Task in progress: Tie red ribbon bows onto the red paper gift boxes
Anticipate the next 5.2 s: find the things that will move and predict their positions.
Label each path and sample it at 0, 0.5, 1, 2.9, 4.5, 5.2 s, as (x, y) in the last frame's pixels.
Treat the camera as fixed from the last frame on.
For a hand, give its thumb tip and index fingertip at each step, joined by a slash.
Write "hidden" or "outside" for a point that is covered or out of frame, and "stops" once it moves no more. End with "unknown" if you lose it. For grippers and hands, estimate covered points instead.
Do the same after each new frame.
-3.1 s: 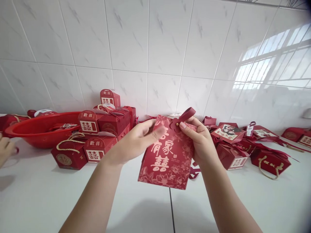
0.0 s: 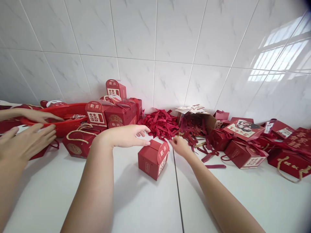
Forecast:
red gift box with white label: (154, 159) (154, 159) (154, 159) (152, 161) (158, 165) (159, 164)
red satin ribbon: (168, 138) (180, 152) (211, 185) (186, 185) (176, 164) (169, 156)
left hand: (151, 143)/(151, 133) (155, 145)/(154, 135) (156, 148)/(160, 140) (157, 147)/(159, 147) (155, 148)/(157, 140) (132, 101)/(133, 102)

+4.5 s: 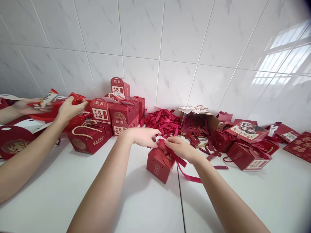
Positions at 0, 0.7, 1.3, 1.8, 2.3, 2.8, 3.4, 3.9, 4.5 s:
red gift box with white label: (161, 162) (162, 161) (164, 168) (178, 201) stops
red satin ribbon: (179, 162) (173, 152) (178, 168) (182, 170) (173, 160) (177, 161) (182, 170) (183, 171) (188, 140)
left hand: (158, 145)/(159, 138) (137, 97)/(138, 99) (164, 146)/(163, 144) (149, 183)/(148, 193) (145, 167)/(146, 165) (138, 134)/(133, 135) (173, 105)/(166, 107) (172, 102)/(164, 104) (197, 122)/(188, 126)
right hand: (165, 144)/(167, 150) (176, 128)/(175, 127) (183, 151)/(179, 154) (198, 187)/(195, 196) (205, 161)/(197, 166) (219, 146)/(214, 146) (215, 111)/(199, 117) (210, 112)/(196, 115) (194, 126)/(188, 127)

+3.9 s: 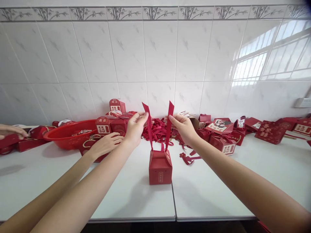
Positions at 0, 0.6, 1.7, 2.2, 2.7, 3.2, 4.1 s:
red gift box with white label: (160, 168) (160, 168) (160, 168) (160, 169) (160, 173) (161, 175) (158, 172)
red satin ribbon: (159, 149) (159, 132) (161, 156) (160, 156) (158, 163) (161, 160) (158, 159)
left hand: (150, 114)/(148, 115) (163, 122)/(161, 125) (123, 164)/(131, 158) (157, 157)/(152, 156) (153, 169)/(151, 172) (157, 163)/(164, 163) (150, 158)/(152, 159)
right hand: (169, 116)/(165, 119) (161, 124)/(160, 125) (201, 157)/(201, 159) (167, 155)/(168, 155) (177, 158)/(179, 164) (160, 164)/(163, 167) (171, 160)/(174, 161)

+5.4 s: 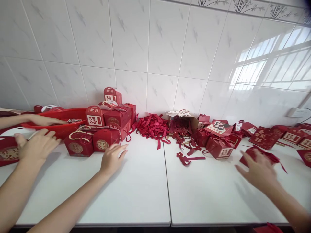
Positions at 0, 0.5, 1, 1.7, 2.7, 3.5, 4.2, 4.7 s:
red gift box with white label: (258, 159) (271, 155) stops
red satin ribbon: (263, 153) (275, 148) stops
red gift box with gold emblem and red cord handles: (105, 140) (107, 140) (112, 143) (118, 143) (156, 187) (153, 189) stops
red satin ribbon: (159, 142) (159, 142) (151, 147) (179, 160) (166, 150) (171, 158) (148, 177) (150, 177)
left hand: (127, 150)/(128, 144) (116, 146)/(106, 138) (115, 145)/(104, 141) (123, 143)/(111, 133) (159, 167)/(161, 168) (152, 176)/(156, 155) (140, 173)/(143, 155) (138, 161)/(144, 161)
right hand: (236, 161)/(239, 152) (168, 164)/(159, 156) (152, 161)/(151, 163) (190, 134)/(185, 143) (167, 157)/(166, 153) (171, 151)/(172, 155) (148, 166)/(151, 175) (146, 165)/(152, 172)

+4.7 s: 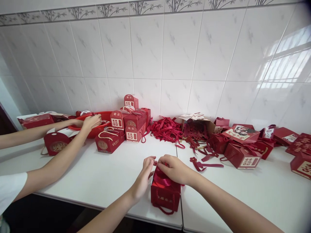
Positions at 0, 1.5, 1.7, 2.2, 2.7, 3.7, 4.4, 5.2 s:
red gift box with gold emblem and red cord handles: (166, 188) (169, 183) stops
red satin ribbon: (162, 175) (180, 174) (175, 168) (174, 169) (166, 169) (169, 164) (170, 163) (166, 149)
left hand: (152, 159)/(157, 161) (157, 167)/(148, 175) (157, 164)/(153, 172) (160, 166)/(151, 174) (150, 185)/(150, 192) (140, 141)/(140, 136) (163, 115)/(168, 124) (164, 139)/(161, 145)
right hand: (159, 164)/(164, 171) (188, 182)/(193, 173) (187, 167)/(193, 175) (187, 167)/(193, 175) (190, 182)/(193, 193) (203, 140)/(201, 138) (185, 123)/(184, 127) (182, 148)/(171, 148)

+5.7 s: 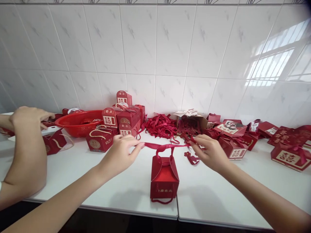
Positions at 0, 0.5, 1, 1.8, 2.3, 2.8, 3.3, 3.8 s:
red gift box with gold emblem and red cord handles: (164, 179) (164, 179) (164, 179) (171, 186) (172, 184) (169, 179) (175, 193) (271, 169)
red satin ribbon: (164, 147) (166, 167) (169, 166) (168, 167) (169, 168) (168, 165) (164, 174) (273, 158)
left hand: (143, 149)/(141, 153) (148, 162)/(144, 163) (155, 170)/(151, 176) (163, 170)/(172, 168) (166, 173)/(167, 175) (160, 160)/(156, 166) (167, 175)/(164, 175) (156, 181)/(160, 168)
right hand: (193, 145)/(194, 151) (188, 160)/(185, 154) (186, 164)/(192, 172) (172, 172)/(173, 174) (175, 177)/(176, 175) (181, 165)/(183, 165) (178, 203)/(166, 177) (243, 171)/(246, 155)

